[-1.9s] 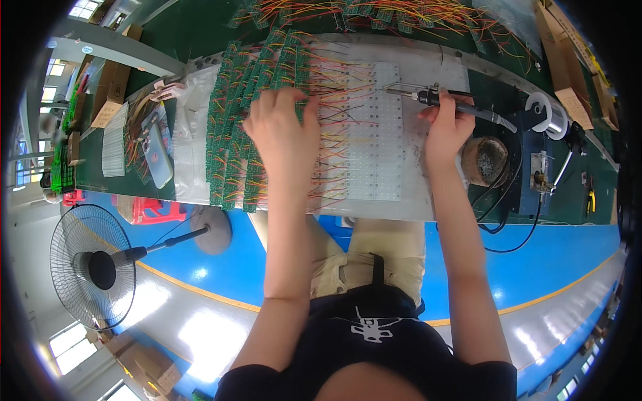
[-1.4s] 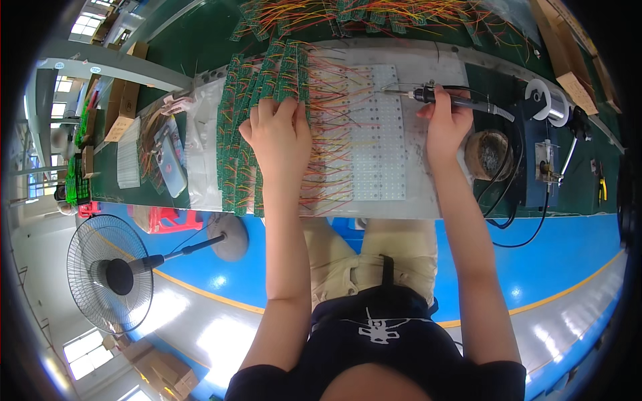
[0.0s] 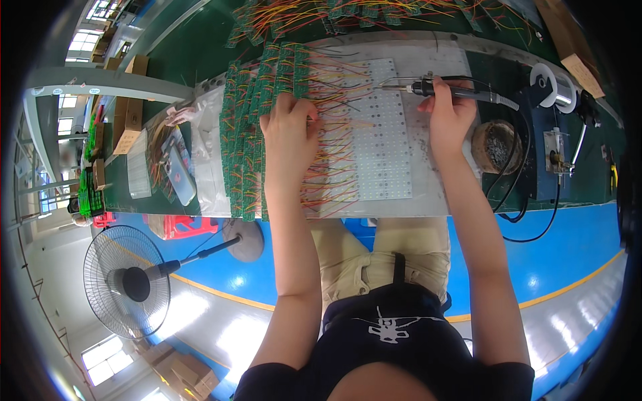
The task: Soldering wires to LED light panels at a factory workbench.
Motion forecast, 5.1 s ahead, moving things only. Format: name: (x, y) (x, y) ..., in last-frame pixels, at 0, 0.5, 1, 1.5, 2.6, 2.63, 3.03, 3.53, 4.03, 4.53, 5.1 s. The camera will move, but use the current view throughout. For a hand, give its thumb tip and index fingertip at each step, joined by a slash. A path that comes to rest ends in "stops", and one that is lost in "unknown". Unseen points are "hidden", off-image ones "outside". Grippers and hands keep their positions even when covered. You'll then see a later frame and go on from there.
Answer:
left hand: (317, 125)/(313, 116) (350, 115)/(347, 107) (354, 107)/(351, 106) (357, 101)/(355, 102) (359, 102)/(354, 101) (360, 102)/(355, 100) (357, 99)/(353, 98) (362, 100)/(355, 100) (362, 101)/(355, 101) (358, 104)/(356, 97) (353, 108)/(353, 105)

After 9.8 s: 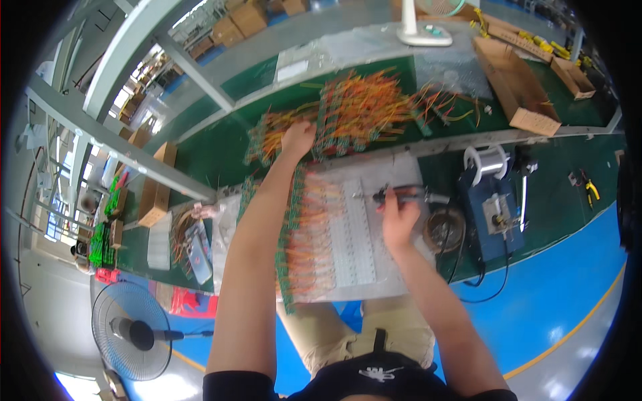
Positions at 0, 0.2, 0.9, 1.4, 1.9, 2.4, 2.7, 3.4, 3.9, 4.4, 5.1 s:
green circuit board strip with red and yellow wires: hidden (317, 119) (311, 119) (277, 237) (286, 239) (287, 232) (289, 224) stops
left hand: (314, 126)/(309, 132) (314, 126)/(308, 132) (307, 105)/(307, 114) (271, 231)/(269, 236) (285, 257)/(281, 256) (297, 242)/(293, 231) (296, 235)/(296, 222) (322, 226)/(323, 222) (325, 226)/(325, 221) stops
right hand: (387, 189)/(388, 195) (379, 194)/(380, 198) (383, 189)/(384, 194) (388, 186)/(389, 191) (392, 184)/(396, 189) (394, 183)/(398, 187) (392, 185)/(395, 189) (388, 184)/(393, 190) (390, 193)/(394, 197) stops

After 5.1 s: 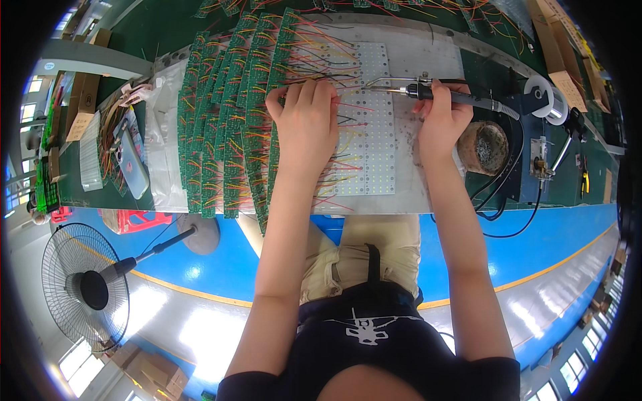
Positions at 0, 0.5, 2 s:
black soldering iron with solder feed tube: (424, 91) (424, 91) (483, 111)
right hand: (434, 80)/(437, 89) (431, 80)/(435, 89) (501, 116)/(493, 122)

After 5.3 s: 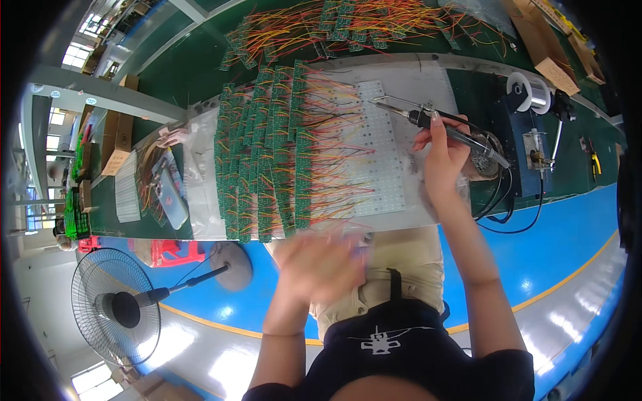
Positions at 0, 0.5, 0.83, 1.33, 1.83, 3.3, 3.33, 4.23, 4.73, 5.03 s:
left hand: (358, 262)/(362, 255) (345, 151)/(349, 142) (344, 142)/(345, 138) (345, 140)/(346, 139) (345, 141)/(346, 140) (345, 142)/(346, 139) (345, 142)/(345, 138) (320, 159)/(321, 154) (324, 154)/(325, 149) (337, 149)/(336, 144)

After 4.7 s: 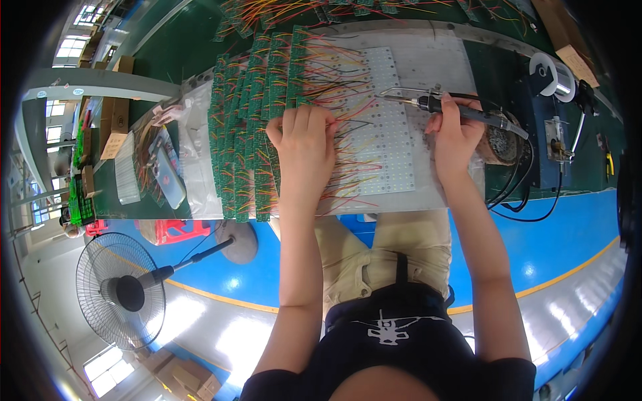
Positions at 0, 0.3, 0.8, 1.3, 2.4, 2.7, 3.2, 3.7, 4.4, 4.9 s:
left hand: (330, 126)/(331, 121) (345, 121)/(343, 116) (346, 121)/(343, 119) (348, 122)/(344, 119) (349, 122)/(345, 119) (353, 121)/(346, 116) (353, 120)/(358, 104) (358, 125)/(360, 116) (357, 129)/(362, 116) (358, 131)/(363, 116)

